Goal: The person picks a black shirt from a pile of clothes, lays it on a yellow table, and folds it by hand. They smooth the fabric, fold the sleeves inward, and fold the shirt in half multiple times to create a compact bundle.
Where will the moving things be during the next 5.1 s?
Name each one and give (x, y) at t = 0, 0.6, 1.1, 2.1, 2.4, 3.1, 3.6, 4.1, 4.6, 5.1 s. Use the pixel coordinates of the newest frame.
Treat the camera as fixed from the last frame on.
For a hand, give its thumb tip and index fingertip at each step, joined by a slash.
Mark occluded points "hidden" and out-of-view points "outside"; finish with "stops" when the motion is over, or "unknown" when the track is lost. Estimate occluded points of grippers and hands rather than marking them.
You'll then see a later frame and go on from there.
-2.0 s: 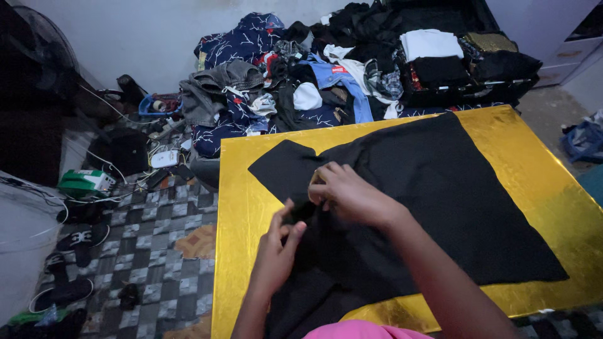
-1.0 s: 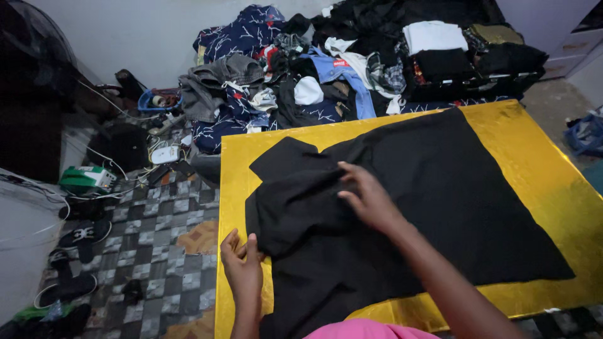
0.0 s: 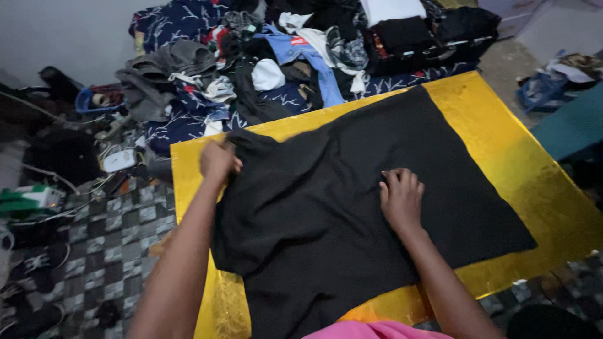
black shirt: (363, 207) (358, 191) (356, 186) (352, 195) (350, 195) (350, 191) (343, 194) (342, 190) (339, 195) (346, 195)
left hand: (234, 145)/(234, 161) (250, 159)/(232, 136) (255, 304)/(233, 308) (199, 251)/(214, 227) (215, 247)/(193, 232) (253, 301)/(243, 300) (197, 283)/(200, 281) (205, 273)/(210, 273) (215, 277)/(216, 273) (229, 282)/(218, 274)
right hand: (383, 184)/(386, 173) (419, 190)/(427, 175) (477, 212)/(500, 217) (504, 171)/(502, 164) (482, 180)/(500, 172) (483, 191)/(499, 194) (504, 188)/(502, 182) (490, 189)/(492, 189) (483, 190)/(487, 209) (471, 195)/(479, 200)

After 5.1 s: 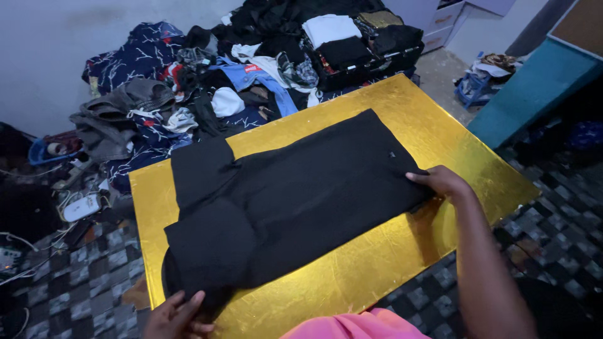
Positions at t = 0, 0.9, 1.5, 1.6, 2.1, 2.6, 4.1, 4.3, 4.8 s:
black shirt: (301, 196) (280, 191) (288, 183) (292, 185) (253, 97) (286, 173) (294, 184) (290, 185) (283, 190)
left hand: (197, 300)/(186, 297) (179, 220)/(177, 244) (189, 248)/(188, 247) (179, 231)/(182, 235) (48, 112)/(55, 112) (181, 265)/(179, 259) (195, 275)/(185, 278) (194, 277)/(185, 280) (199, 258)/(180, 256)
right hand: (410, 179)/(418, 182) (385, 94)/(386, 84) (398, 120)/(396, 117) (396, 111)/(394, 108) (429, 0)/outside (423, 154)/(420, 149) (411, 164)/(413, 163) (411, 164)/(414, 164) (400, 158)/(413, 154)

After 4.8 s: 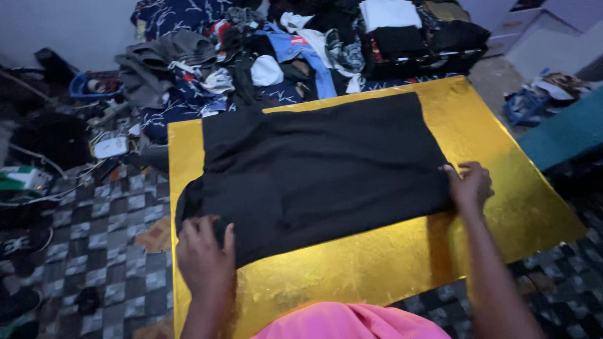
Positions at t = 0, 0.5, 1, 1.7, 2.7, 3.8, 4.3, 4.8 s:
black shirt: (320, 177) (330, 178) (321, 182) (318, 186) (323, 183) (314, 181) (309, 174) (316, 157)
left hand: (231, 226)/(214, 220) (303, 204)/(290, 180) (297, 209)/(283, 185) (269, 123)/(268, 112) (250, 132)/(253, 115) (212, 97)/(214, 91) (229, 112)/(220, 86) (201, 140)/(196, 140)
right hand: (448, 169)/(463, 168) (396, 147)/(405, 132) (398, 129)/(408, 118) (386, 117)/(391, 105) (411, 106)/(405, 102) (411, 108)/(413, 105) (389, 112)/(404, 96) (319, 157)/(319, 151)

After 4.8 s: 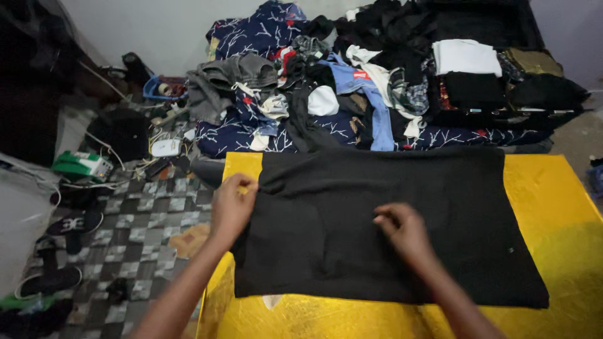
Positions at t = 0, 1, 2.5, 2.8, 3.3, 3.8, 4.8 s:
black shirt: (377, 224) (371, 242) (373, 239) (369, 235) (366, 229) (356, 229) (391, 251)
left hand: (255, 184)/(250, 182) outside/(251, 333) (272, 173)/(257, 168) (269, 166)/(260, 160) (269, 172)/(255, 166) (265, 176)/(251, 174) (300, 290)/(292, 281)
right hand: (377, 219)/(378, 211) (316, 331)/(311, 333) (282, 334)/(277, 336) outside (314, 295)/(316, 294) (492, 261)/(510, 240) outside/(525, 330)

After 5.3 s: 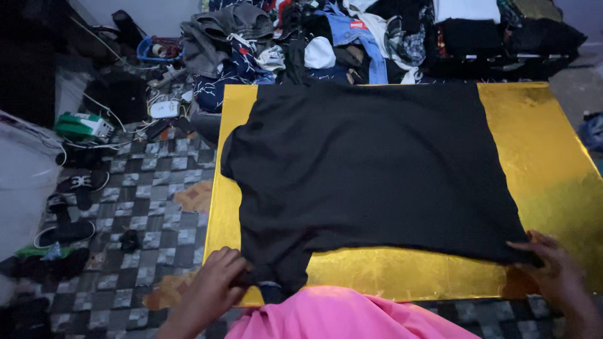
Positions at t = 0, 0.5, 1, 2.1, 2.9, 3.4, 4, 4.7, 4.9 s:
black shirt: (367, 169) (370, 166) (378, 153) (366, 152) (371, 152) (368, 151) (370, 153) (365, 153) (372, 152)
left hand: (241, 289)/(247, 266) (221, 253)/(231, 225) (249, 140)/(242, 135) (249, 213)/(236, 205) (258, 212)/(241, 209) (253, 208)/(236, 207) (243, 195)/(236, 197) (279, 178)/(269, 171) (326, 178)/(328, 161)
right hand: (514, 265)/(510, 241) (548, 242)/(545, 235) (510, 172)/(518, 168) (511, 187)/(520, 189) (298, 166)/(310, 150) (269, 141)/(261, 129) (269, 117)/(272, 92) (468, 165)/(460, 164) (484, 178)/(478, 168)

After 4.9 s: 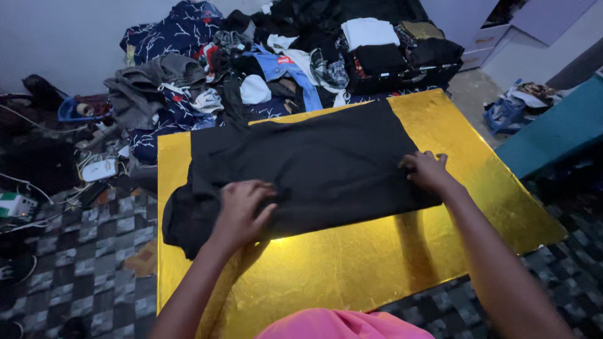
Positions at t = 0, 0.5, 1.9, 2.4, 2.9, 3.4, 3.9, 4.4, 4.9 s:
left hand: (270, 208)/(269, 193) (267, 185)/(261, 174) (202, 244)/(197, 243) (210, 240)/(200, 245) (186, 243)/(183, 257) (187, 232)/(175, 241) (267, 212)/(245, 186) (260, 222)/(239, 194) (227, 219)/(226, 212)
right hand: (410, 177)/(404, 170) (423, 156)/(426, 153) (416, 151)/(426, 157) (426, 160)/(434, 169) (435, 167)/(438, 172) (425, 170)/(433, 164) (378, 149)/(383, 135) (332, 152)/(338, 143) (232, 187)/(219, 160)

